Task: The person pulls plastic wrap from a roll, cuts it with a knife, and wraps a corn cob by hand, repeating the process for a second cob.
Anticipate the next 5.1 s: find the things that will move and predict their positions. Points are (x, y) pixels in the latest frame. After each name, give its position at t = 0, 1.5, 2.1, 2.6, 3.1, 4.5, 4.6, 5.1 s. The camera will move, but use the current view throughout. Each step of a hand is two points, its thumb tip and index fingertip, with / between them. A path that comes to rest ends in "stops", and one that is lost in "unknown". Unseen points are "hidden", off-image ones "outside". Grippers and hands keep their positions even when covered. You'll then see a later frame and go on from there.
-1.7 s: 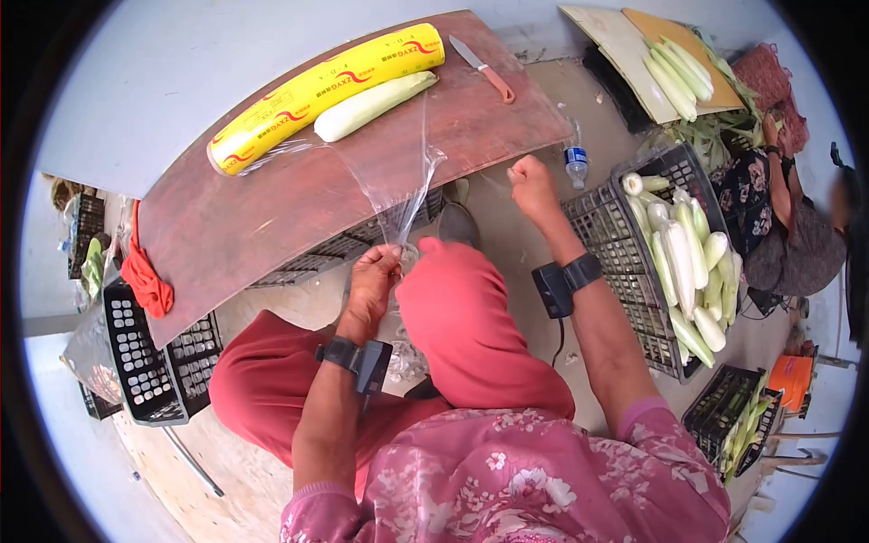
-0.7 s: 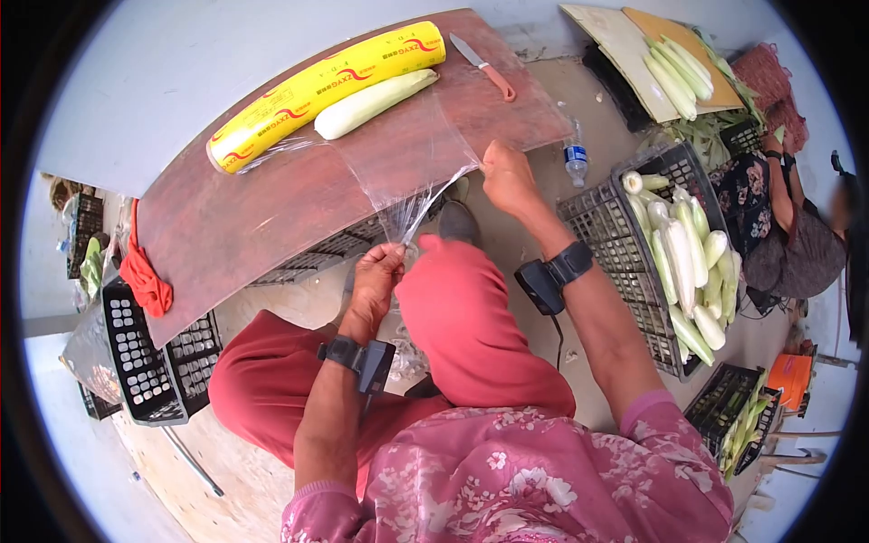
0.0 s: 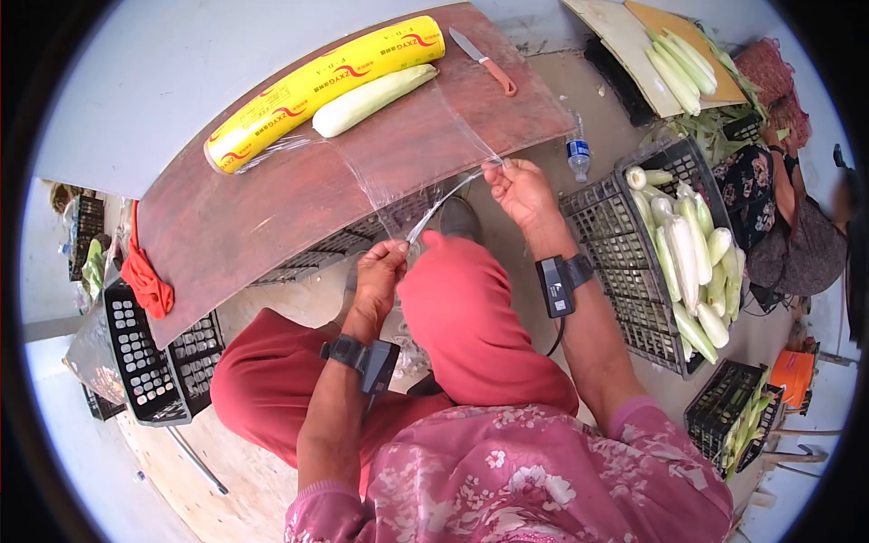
right hand: (504, 161)/(500, 163) (487, 181)/(486, 182) (492, 185)/(494, 189) (501, 184)/(498, 190) (495, 187)/(507, 185) (474, 195)/(476, 195) (484, 192)/(486, 192) (450, 180)/(452, 187)

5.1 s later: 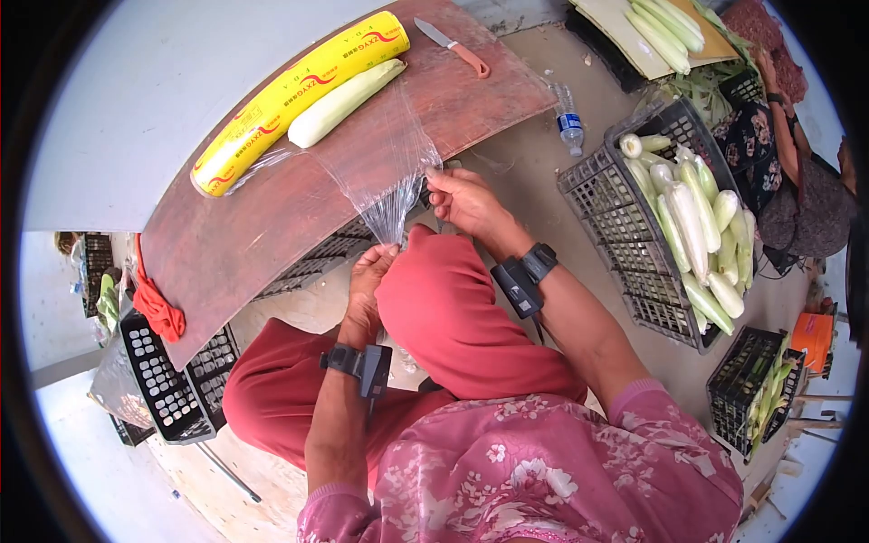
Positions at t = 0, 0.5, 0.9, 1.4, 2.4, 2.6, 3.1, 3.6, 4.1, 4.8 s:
right hand: (429, 173)/(433, 180) (463, 176)/(470, 174) (477, 182)/(483, 169) (480, 175)/(478, 174) (427, 172)/(428, 180) (416, 175)/(418, 180) (445, 180)/(448, 183) (443, 184)/(443, 180) (445, 179)/(447, 182) (457, 171)/(456, 172)

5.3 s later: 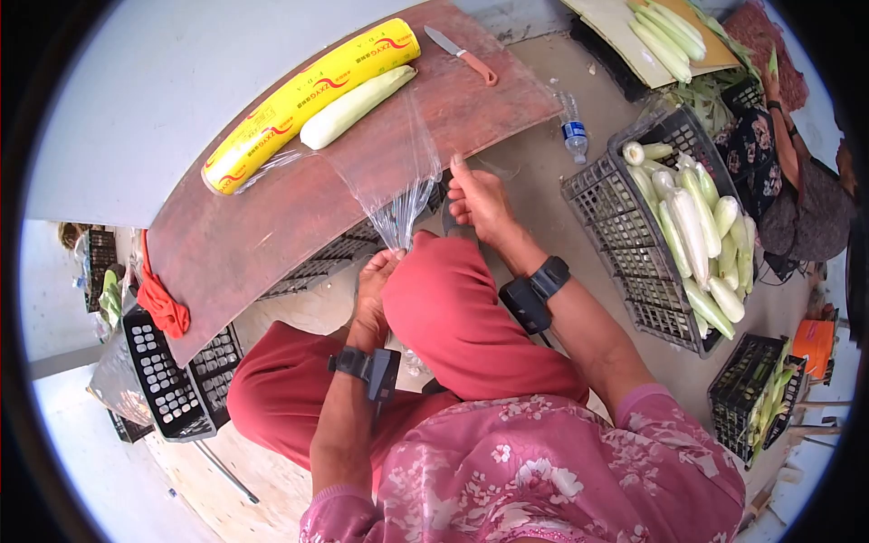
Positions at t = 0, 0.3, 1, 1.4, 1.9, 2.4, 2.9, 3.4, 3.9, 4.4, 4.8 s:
right hand: (455, 159)/(455, 186) (442, 168)/(447, 178) (498, 165)/(503, 170) (486, 173)/(492, 177) (483, 175)/(481, 178) (482, 179)/(484, 177) (474, 178)/(475, 177) (489, 179)/(488, 179) (488, 164)/(489, 158) (490, 171)/(480, 162) (468, 169)/(475, 149)

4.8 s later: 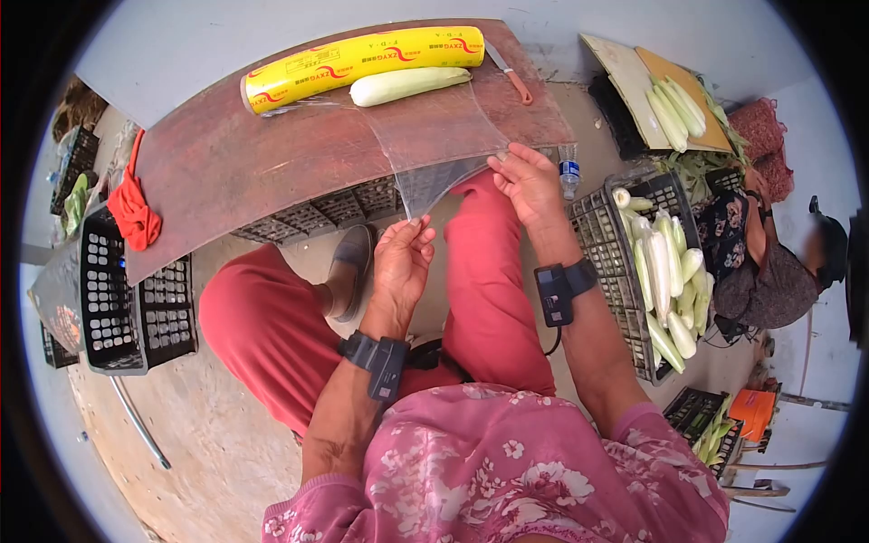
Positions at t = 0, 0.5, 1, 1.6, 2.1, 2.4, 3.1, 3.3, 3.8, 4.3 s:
clear plastic wrap sheet: (432, 136) (436, 137) (438, 140) (438, 139) (441, 137) (445, 135) (446, 140) (451, 130) (456, 121) (446, 133)
left hand: (415, 222)/(413, 221) (406, 216)/(412, 211) (416, 222)/(416, 216) (418, 198)/(431, 197) (455, 185)/(455, 191) (463, 196)/(462, 197) (464, 210)/(460, 213) (461, 214)/(458, 216) (448, 153)/(462, 164) (429, 195)/(430, 199)
right hand: (504, 157)/(509, 146) (495, 175)/(508, 153) (505, 181)/(512, 153) (497, 187)/(502, 160) (497, 183)/(501, 158) (497, 181)/(503, 156) (498, 182)/(504, 156) (506, 177)/(512, 152) (506, 175)/(510, 152) (500, 186)/(504, 160)

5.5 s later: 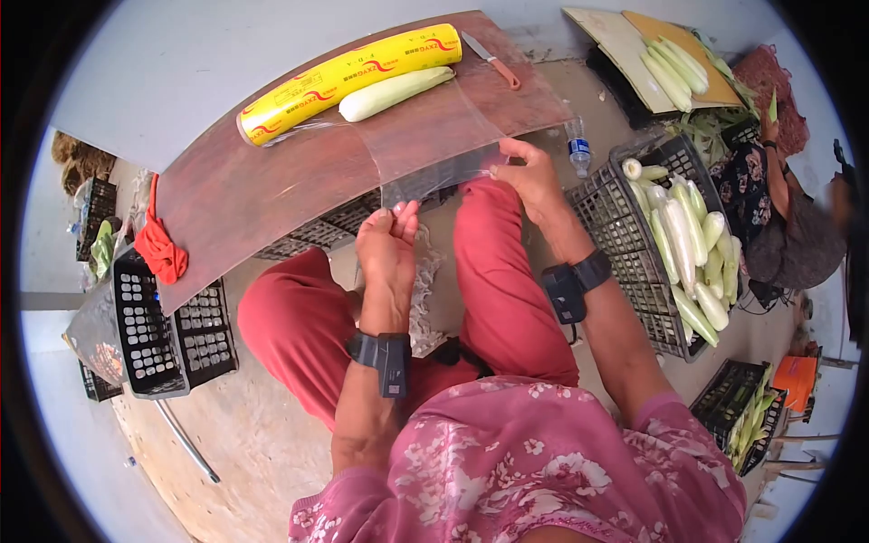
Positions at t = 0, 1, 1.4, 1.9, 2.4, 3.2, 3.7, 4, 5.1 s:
left hand: (382, 208)/(386, 210) (389, 218)/(392, 220) (394, 224)/(396, 225) (393, 223)/(396, 224) (392, 223)/(394, 225) (392, 219)/(397, 217) (394, 215)/(399, 210) (393, 216)/(399, 212) (399, 225)/(403, 222)
right hand: (493, 173)/(499, 146) (492, 173)/(497, 154) (493, 167)/(494, 164) (503, 158)/(506, 150) (505, 159)/(505, 158) (476, 164)/(471, 158) (454, 170)/(448, 165) (461, 171)/(459, 170) (527, 144)/(527, 139)

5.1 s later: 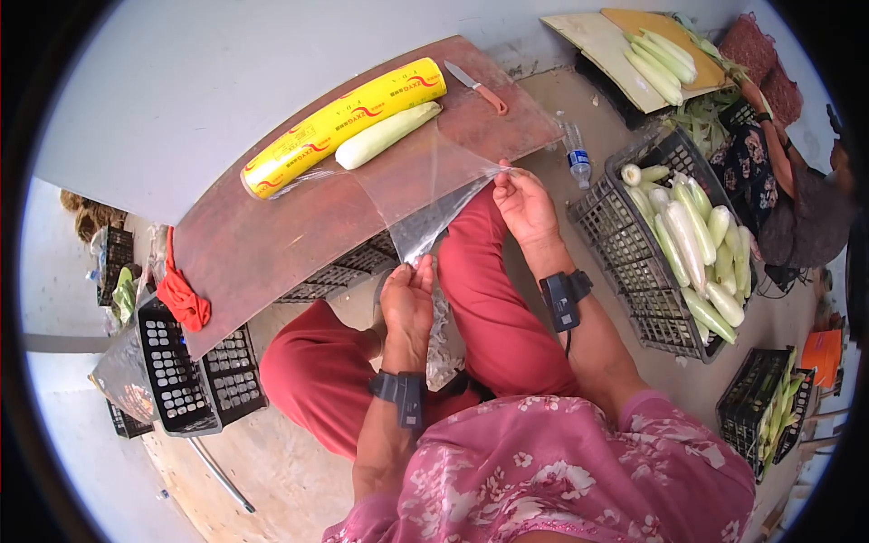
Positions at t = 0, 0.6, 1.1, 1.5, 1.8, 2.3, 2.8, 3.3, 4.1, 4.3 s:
clear plastic wrap sheet: (420, 179) (420, 181) (416, 195) (405, 194) (403, 193) (404, 196) (408, 195) (407, 195) (410, 196) (420, 192)
left hand: (405, 266)/(408, 262) (403, 268)/(405, 265) (389, 275)/(391, 272) (395, 272)/(397, 270) (396, 271)/(398, 270) (397, 273)/(398, 271) (401, 273)/(402, 271) (402, 273)/(403, 271) (402, 272)/(404, 270) (396, 269)/(398, 267)
right hand: (517, 173)/(516, 168) (529, 161)/(529, 156) (523, 197)/(524, 196) (506, 175)/(509, 174) (477, 189)/(478, 195) (464, 212)/(470, 215) (486, 211)/(488, 208) (490, 213)/(483, 211) (491, 208)/(493, 209) (518, 192)/(519, 196)

